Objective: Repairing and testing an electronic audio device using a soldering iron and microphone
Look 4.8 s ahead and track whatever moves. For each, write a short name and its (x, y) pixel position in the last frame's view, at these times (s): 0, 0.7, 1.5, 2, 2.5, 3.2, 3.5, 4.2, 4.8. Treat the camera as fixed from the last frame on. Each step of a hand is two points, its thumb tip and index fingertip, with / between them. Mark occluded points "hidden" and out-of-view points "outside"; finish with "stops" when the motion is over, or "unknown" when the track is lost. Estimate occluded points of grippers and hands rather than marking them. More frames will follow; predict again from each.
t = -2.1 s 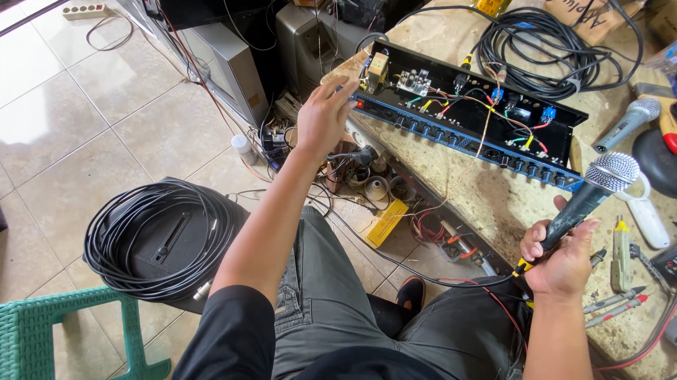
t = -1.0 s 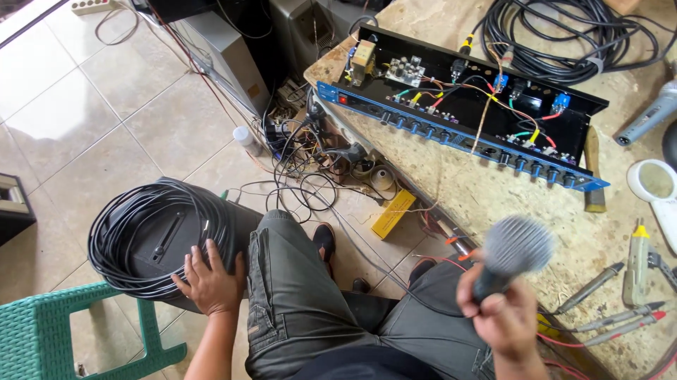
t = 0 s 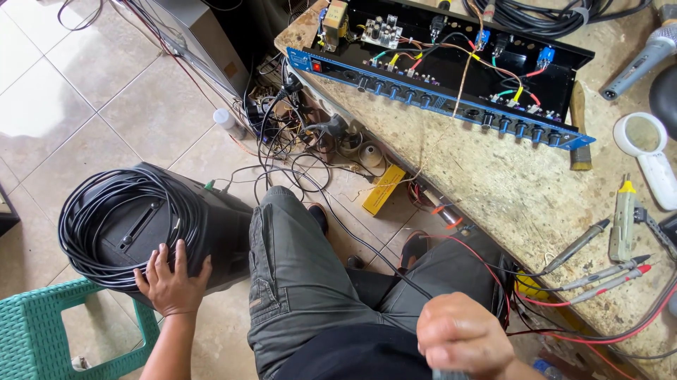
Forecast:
black wired microphone with silver grille: (450, 375) (374, 324) (319, 185) hidden hidden hidden (377, 260) (456, 275) (453, 257)
black portable speaker with handle: (157, 230) (150, 233) (134, 235) stops
coiled black audio cable: (132, 227) (123, 226) (112, 229) stops
left hand: (206, 255)/(181, 245) (179, 265)/(150, 254) (201, 192)/(200, 192) (206, 189)/(203, 189) (205, 189)/(203, 191) (200, 127)/(204, 127) (302, 69)/(300, 46) (308, 68)/(309, 54) (309, 71)/(310, 52)
right hand: (448, 366)/(436, 358) (372, 337)/(365, 333) (319, 168)/(310, 205) (325, 160)/(312, 198) (318, 169)/(313, 190) (312, 192)/(315, 212) (343, 273)/(348, 253) (437, 308)/(433, 251) (445, 294)/(432, 246)

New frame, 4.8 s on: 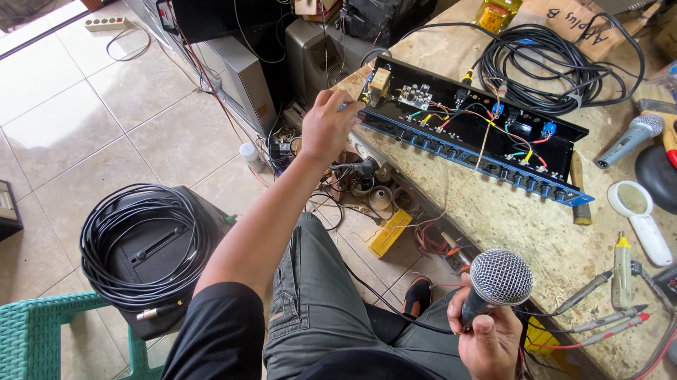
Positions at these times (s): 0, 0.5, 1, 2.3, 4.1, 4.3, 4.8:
black wired microphone with silver grille: (489, 289) outside hidden hidden (421, 359) (423, 354) (433, 355)
left hand: (356, 119)/(360, 105) (358, 115)/(362, 104) (362, 116)/(363, 104) (361, 110)/(361, 115) (332, 114)/(330, 103) (361, 124)/(363, 100) (363, 121)/(366, 104)
right hand: (485, 321)/(466, 279) outside/(452, 358) outside (421, 363)/(417, 348) (412, 379)/(410, 369) (411, 372)/(404, 357) (422, 356)/(406, 357)

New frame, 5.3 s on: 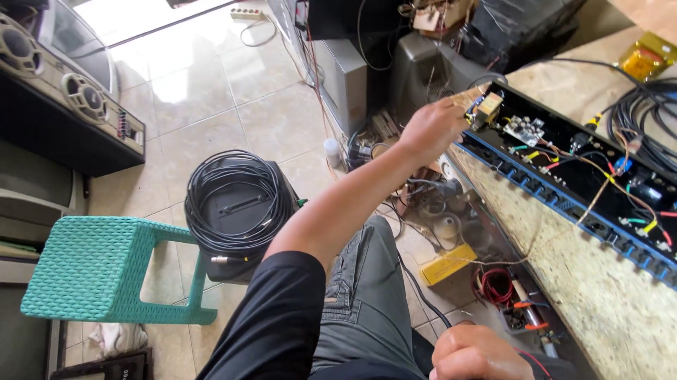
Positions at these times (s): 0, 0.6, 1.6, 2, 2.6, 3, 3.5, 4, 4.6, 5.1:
left hand: (462, 137)/(460, 135) (469, 124)/(465, 131) (453, 130)/(454, 133) (452, 129)/(455, 133) (452, 131)/(456, 133) (454, 130)/(455, 132) (446, 127)/(453, 134) (453, 133)/(461, 124) stops
right hand: (434, 378)/(438, 379) outside outside outside outside outside outside outside outside outside

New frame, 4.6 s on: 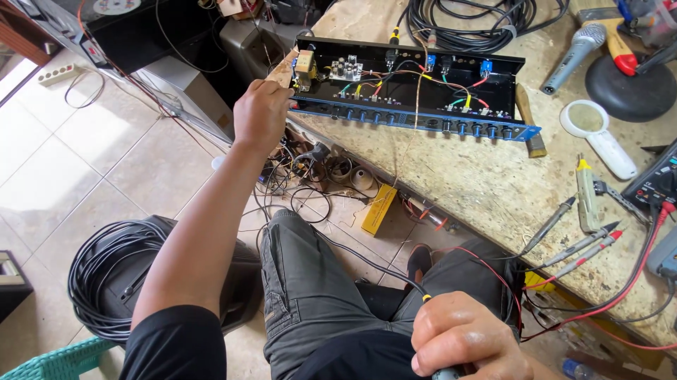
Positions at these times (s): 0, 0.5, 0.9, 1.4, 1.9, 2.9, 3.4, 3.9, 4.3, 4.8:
black wired microphone with silver grille: (447, 374) outside hidden hidden hidden hidden hidden hidden (443, 360) (507, 330)
left hand: (288, 99)/(292, 93) (290, 102)/(287, 96) (242, 67)/(249, 55) (231, 43)/(269, 41) (233, 50)/(271, 44) (231, 54)/(257, 48) (231, 49)/(258, 48) (229, 144)/(231, 140) (288, 225)/(278, 220) (282, 226)/(271, 225)
right hand: (432, 379)/(437, 376) outside/(415, 379) outside/(356, 371) (248, 322)/(272, 331) (232, 329)/(254, 325) outside/(303, 368) outside/(322, 366) (357, 374)/(355, 358) (426, 365)/(407, 353) (501, 332)/(471, 325)

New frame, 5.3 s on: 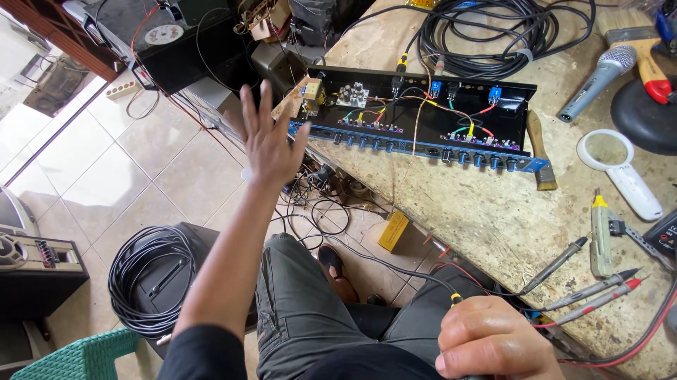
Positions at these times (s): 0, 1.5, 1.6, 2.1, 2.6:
black wired microphone with silver grille: hidden (466, 372) (467, 372) (469, 372) (467, 354)
left hand: (306, 123)/(291, 95) (335, 99)/(315, 76) (333, 98)/(315, 76) (334, 100)/(315, 76) (294, 83)/(282, 61)
right hand: outside/(436, 365) (473, 377)/(437, 359) (473, 376)/(436, 360) (474, 379)/(438, 360) (463, 353)/(452, 322)

